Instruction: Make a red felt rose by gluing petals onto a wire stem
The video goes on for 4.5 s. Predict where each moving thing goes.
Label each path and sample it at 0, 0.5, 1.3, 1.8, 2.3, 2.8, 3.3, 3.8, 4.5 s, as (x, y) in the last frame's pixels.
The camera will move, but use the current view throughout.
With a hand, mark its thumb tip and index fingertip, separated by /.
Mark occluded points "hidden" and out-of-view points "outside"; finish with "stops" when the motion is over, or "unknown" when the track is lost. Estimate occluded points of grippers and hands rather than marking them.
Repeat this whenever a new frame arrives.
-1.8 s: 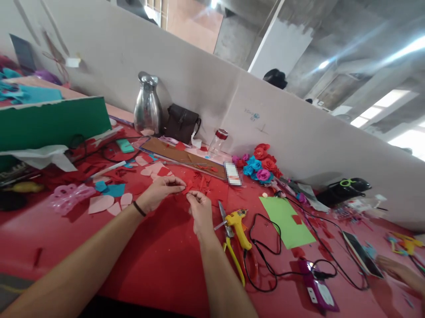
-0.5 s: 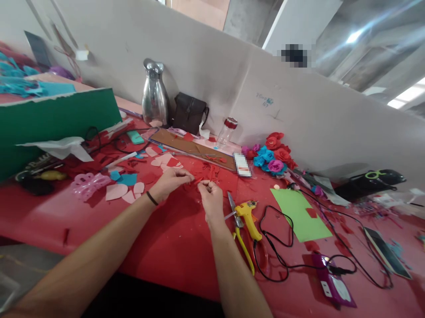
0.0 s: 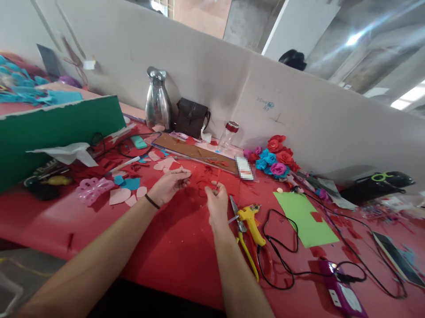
wire stem with red felt rosebud: (214, 187) (202, 186) (200, 184) (200, 185) (200, 184) (200, 185) (200, 184) stops
left hand: (191, 175)/(188, 174) (199, 183)/(196, 181) (197, 181)/(193, 178) (196, 180)/(193, 175) (198, 184)/(195, 183) (198, 184)/(196, 184) (195, 180)/(196, 176) (195, 180)/(197, 175) (195, 181)/(197, 180)
right hand: (206, 187)/(210, 184) (199, 187)/(201, 189) (202, 187)/(203, 187) (200, 188)/(201, 189) (200, 187)/(201, 190) (199, 188)/(201, 190) (201, 188)/(201, 191) (200, 187)/(201, 191) (204, 186)/(206, 189)

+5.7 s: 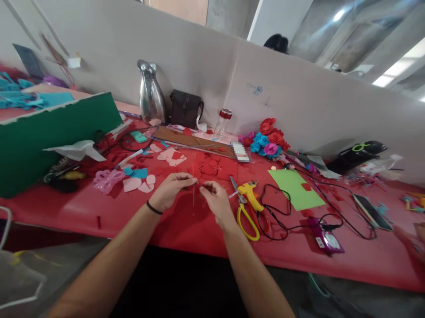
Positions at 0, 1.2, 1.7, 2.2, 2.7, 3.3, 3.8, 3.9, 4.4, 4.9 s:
yellow hot glue gun: (248, 192) (250, 191) (223, 198) (217, 200) (216, 200) (219, 198) (220, 199) (222, 198) (253, 186) (252, 189)
wire stem with red felt rosebud: (195, 179) (186, 185) (188, 185) (187, 186) (187, 185) (188, 185) (188, 185) (188, 185) (188, 175) (203, 162)
red felt petal: hidden hidden (188, 204) (188, 204) (188, 204) (188, 204) (188, 204) (188, 204) (188, 204) (209, 161)
left hand: (198, 182)/(195, 184) (189, 192)/(189, 195) (191, 194)/(188, 193) (190, 194)/(189, 192) (190, 198)/(190, 192) (190, 198)/(189, 193) (189, 198)/(189, 193) (189, 198)/(189, 193) (192, 190)/(189, 178) (203, 171)/(206, 159)
right hand: (202, 187)/(203, 186) (250, 199)/(255, 194) (217, 206)/(221, 210) (210, 209)/(218, 218) (209, 209)/(219, 217) (212, 206)/(218, 212) (213, 207)/(215, 209) (216, 206)/(218, 208) (253, 191)/(258, 187) (208, 172)/(205, 169)

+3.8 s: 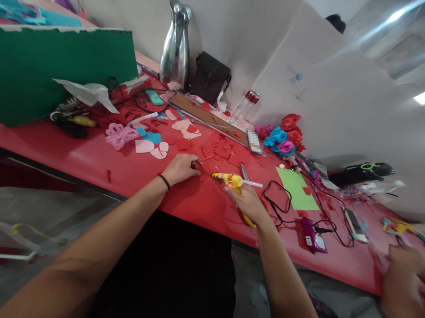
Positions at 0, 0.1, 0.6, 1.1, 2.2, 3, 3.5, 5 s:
yellow hot glue gun: (232, 181) (234, 181) (260, 178) (257, 180) stops
wire stem with red felt rosebud: (200, 161) (200, 161) (204, 150) (223, 141) (228, 139) (230, 142) stops
red felt petal: (206, 178) (206, 178) (206, 178) (234, 141) (253, 139) stops
left hand: (199, 173)/(200, 169) (199, 174)/(200, 169) (206, 166)/(203, 154) (221, 150)/(227, 138) (228, 146)/(223, 143) (229, 149)/(225, 146) stops
right hand: (225, 187)/(224, 190) (228, 187)/(227, 189) (260, 182)/(265, 180) (225, 152)/(223, 149) (250, 144)/(246, 144) (249, 144)/(245, 147) (248, 144)/(243, 148) (244, 144)/(240, 145)

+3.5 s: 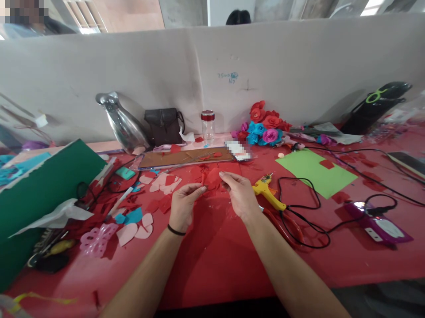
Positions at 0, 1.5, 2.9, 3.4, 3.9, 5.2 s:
right hand: (220, 174)/(220, 179) (216, 176)/(214, 179) (214, 180)/(214, 180) (212, 182)/(212, 180) (212, 188)/(213, 179) (202, 194)/(199, 196)

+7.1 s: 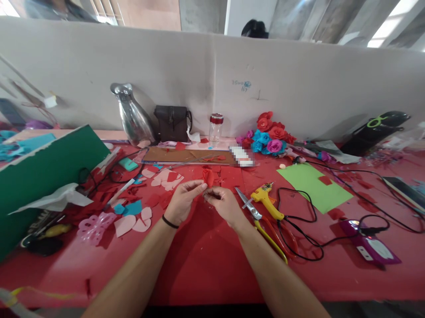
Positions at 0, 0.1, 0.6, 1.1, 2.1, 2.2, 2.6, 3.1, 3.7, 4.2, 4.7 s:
wire stem with red felt rosebud: (208, 180) (208, 180) (206, 180) (205, 180) (201, 185) (201, 185) (203, 185) (207, 185) (202, 187) stops
left hand: (207, 187)/(206, 187) (207, 187)/(205, 187) (207, 189)/(204, 189) (206, 189)/(205, 189) (207, 193)/(200, 191) (207, 193)/(201, 192) (211, 195)/(202, 190) stops
right hand: (204, 196)/(202, 199) (203, 196)/(201, 199) (203, 198)/(200, 201) (203, 197)/(200, 200) (203, 196)/(198, 198) (202, 196)/(197, 197) (202, 195)/(198, 198) (202, 195)/(196, 192) (204, 197)/(198, 196) (204, 196)/(199, 198) (204, 196)/(200, 201)

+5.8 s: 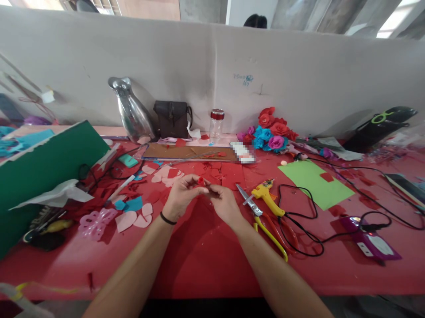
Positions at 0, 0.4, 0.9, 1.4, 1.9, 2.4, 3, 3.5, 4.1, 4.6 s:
left hand: (210, 192)/(206, 185) (208, 188)/(205, 186) (206, 185)/(206, 184) (207, 186)/(205, 184) (208, 186)/(204, 184) (208, 187)/(205, 183) (210, 188)/(206, 186) (209, 187)/(208, 181) (207, 184)/(203, 181) (206, 183)/(201, 183)

